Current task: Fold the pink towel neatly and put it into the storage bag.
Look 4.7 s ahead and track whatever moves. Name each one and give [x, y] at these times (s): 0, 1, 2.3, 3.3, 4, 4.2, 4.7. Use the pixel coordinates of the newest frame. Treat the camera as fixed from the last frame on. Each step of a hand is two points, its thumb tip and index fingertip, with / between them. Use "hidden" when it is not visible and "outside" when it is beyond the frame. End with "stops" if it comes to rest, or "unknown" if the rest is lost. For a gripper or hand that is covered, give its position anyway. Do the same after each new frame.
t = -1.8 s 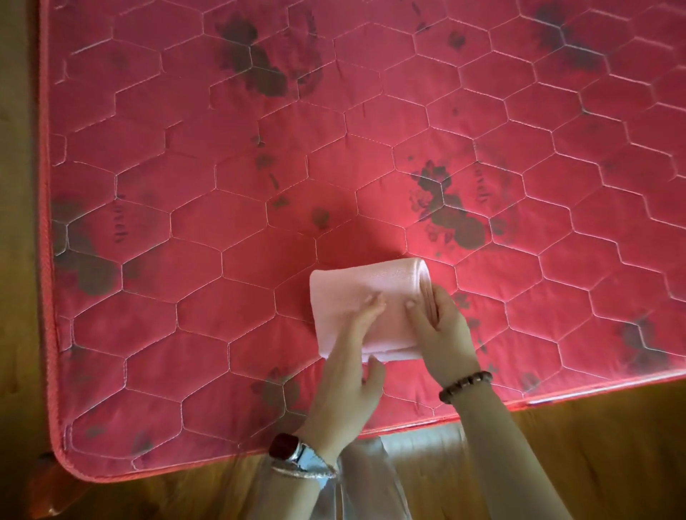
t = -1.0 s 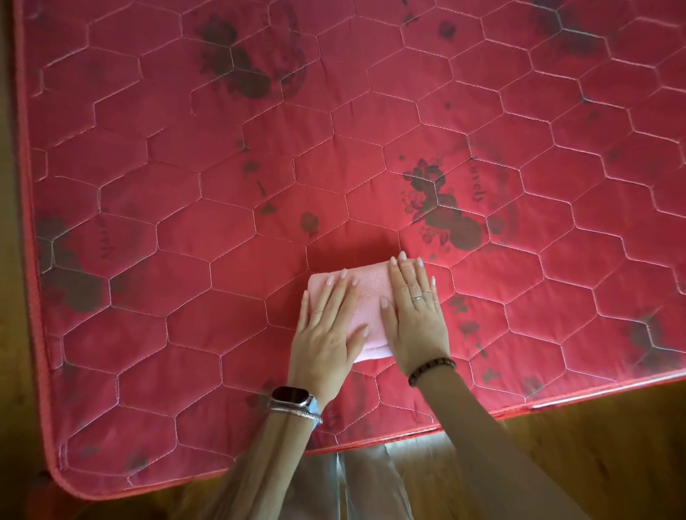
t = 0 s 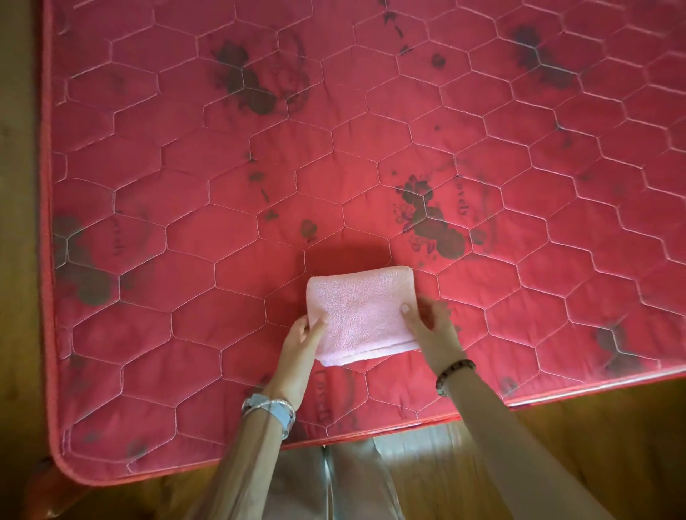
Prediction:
pink towel: [362, 314] [257, 297] hidden hidden hidden hidden hidden
left hand: [335, 312]/[329, 311] [170, 317]/[231, 281] unknown
right hand: [402, 307]/[406, 294] [309, 279]/[313, 268] unknown

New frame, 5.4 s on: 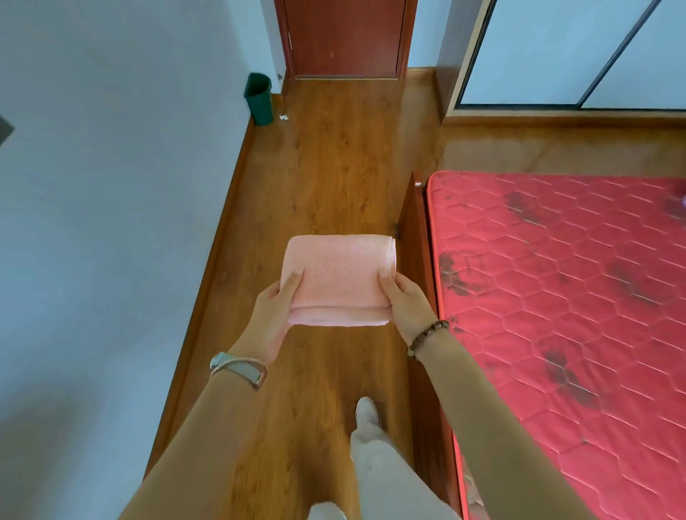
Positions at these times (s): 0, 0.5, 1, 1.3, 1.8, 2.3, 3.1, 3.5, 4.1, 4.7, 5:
pink towel: [339, 280] [361, 182] [345, 106] [347, 80] [381, 43] [413, 13] outside outside outside [644, 5] outside
left hand: [302, 270]/[308, 280] [328, 171]/[329, 187] [317, 93]/[322, 109] [322, 66]/[325, 81] [363, 28]/[359, 46] outside/[392, 16] outside outside outside outside/[640, 2] outside
right hand: [380, 270]/[368, 273] [397, 172]/[385, 180] [374, 95]/[369, 105] [374, 69]/[371, 81] [401, 25]/[400, 48] outside/[432, 24] outside/[466, 7] outside/[499, 13] outside/[581, 13] [658, 9]/[652, 20] outside

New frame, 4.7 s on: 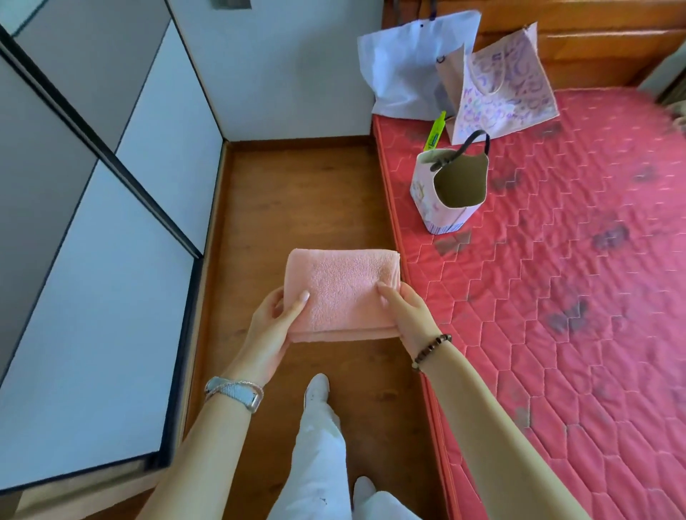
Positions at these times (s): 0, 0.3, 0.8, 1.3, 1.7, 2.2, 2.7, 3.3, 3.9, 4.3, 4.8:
pink towel: [342, 295] [340, 232] [381, 188] [432, 136] [479, 135] [499, 176] [478, 186] [458, 193] [444, 204] [445, 210] [447, 205]
left hand: [308, 293]/[303, 285] [306, 213]/[306, 212] [357, 157]/[355, 168] [417, 104]/[412, 113] [468, 105]/[466, 114] [456, 121]/[459, 129] [436, 121]/[437, 125] [452, 162]/[444, 170] [444, 178]/[440, 186] [456, 177]/[444, 196] [453, 183]/[449, 196]
right hand: [375, 284]/[374, 286] [371, 222]/[370, 227] [411, 178]/[409, 186] [461, 125]/[455, 136] [511, 112]/[493, 142] [521, 169]/[514, 180] [492, 176]/[493, 191] [476, 186]/[472, 191] [460, 195]/[462, 201] [455, 207]/[459, 216] [458, 191]/[470, 200]

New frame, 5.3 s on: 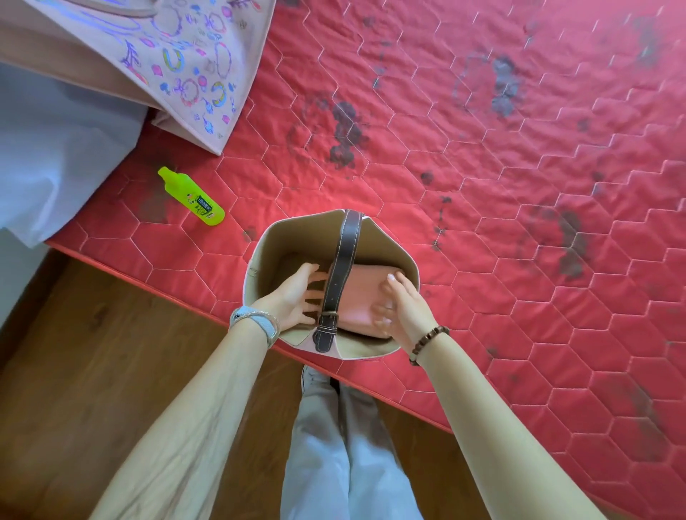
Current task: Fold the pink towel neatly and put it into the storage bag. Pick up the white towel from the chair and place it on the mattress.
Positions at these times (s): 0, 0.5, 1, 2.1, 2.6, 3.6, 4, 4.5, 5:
left hand: [318, 267]/[328, 283] [265, 254]/[286, 246] [129, 166]/[200, 142] unknown
right hand: [386, 277]/[394, 271] [452, 261]/[421, 256] [615, 257]/[541, 225] unknown

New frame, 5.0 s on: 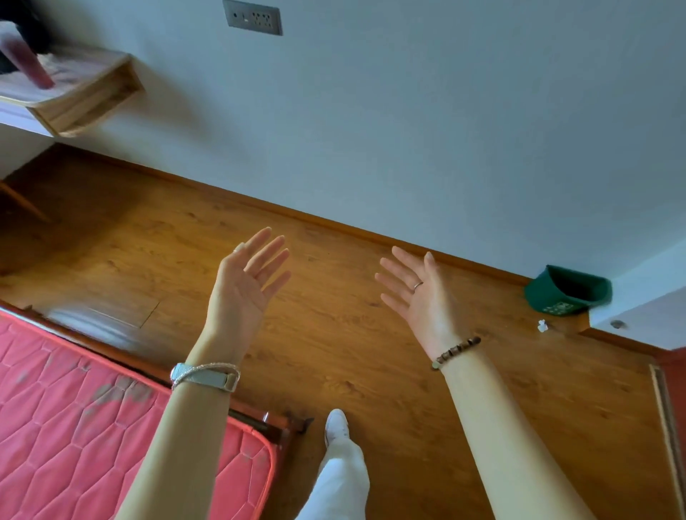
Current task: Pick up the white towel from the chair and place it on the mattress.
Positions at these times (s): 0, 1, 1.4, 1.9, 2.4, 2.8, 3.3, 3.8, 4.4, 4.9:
left hand: [243, 245]/[270, 230] [170, 118]/[175, 117] [146, 123]/[145, 131] [54, 137]/[56, 148] outside outside outside outside outside outside
right hand: [424, 253]/[391, 251] [315, 88]/[294, 100] [264, 73]/[247, 86] [179, 74]/[163, 88] [81, 50]/[66, 65] [14, 41]/[2, 59] outside outside outside outside

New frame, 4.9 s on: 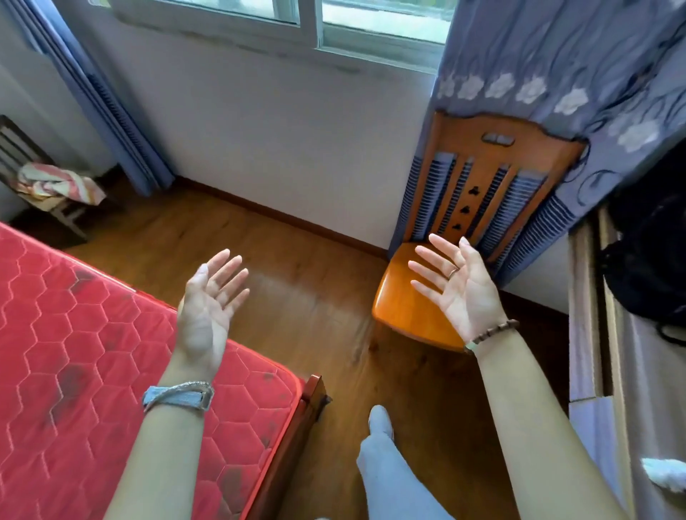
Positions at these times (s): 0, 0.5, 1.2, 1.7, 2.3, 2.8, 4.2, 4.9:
left hand: [203, 266]/[228, 250] [235, 212]/[250, 202] [135, 151]/[147, 142] [80, 135]/[90, 128] [4, 89]/[13, 86] outside outside outside
right hand: [457, 238]/[430, 236] [404, 162]/[381, 170] [255, 87]/[241, 100] [173, 73]/[159, 83] [93, 25]/[83, 40] [63, 26]/[56, 43] outside [3, 102]/[9, 109]

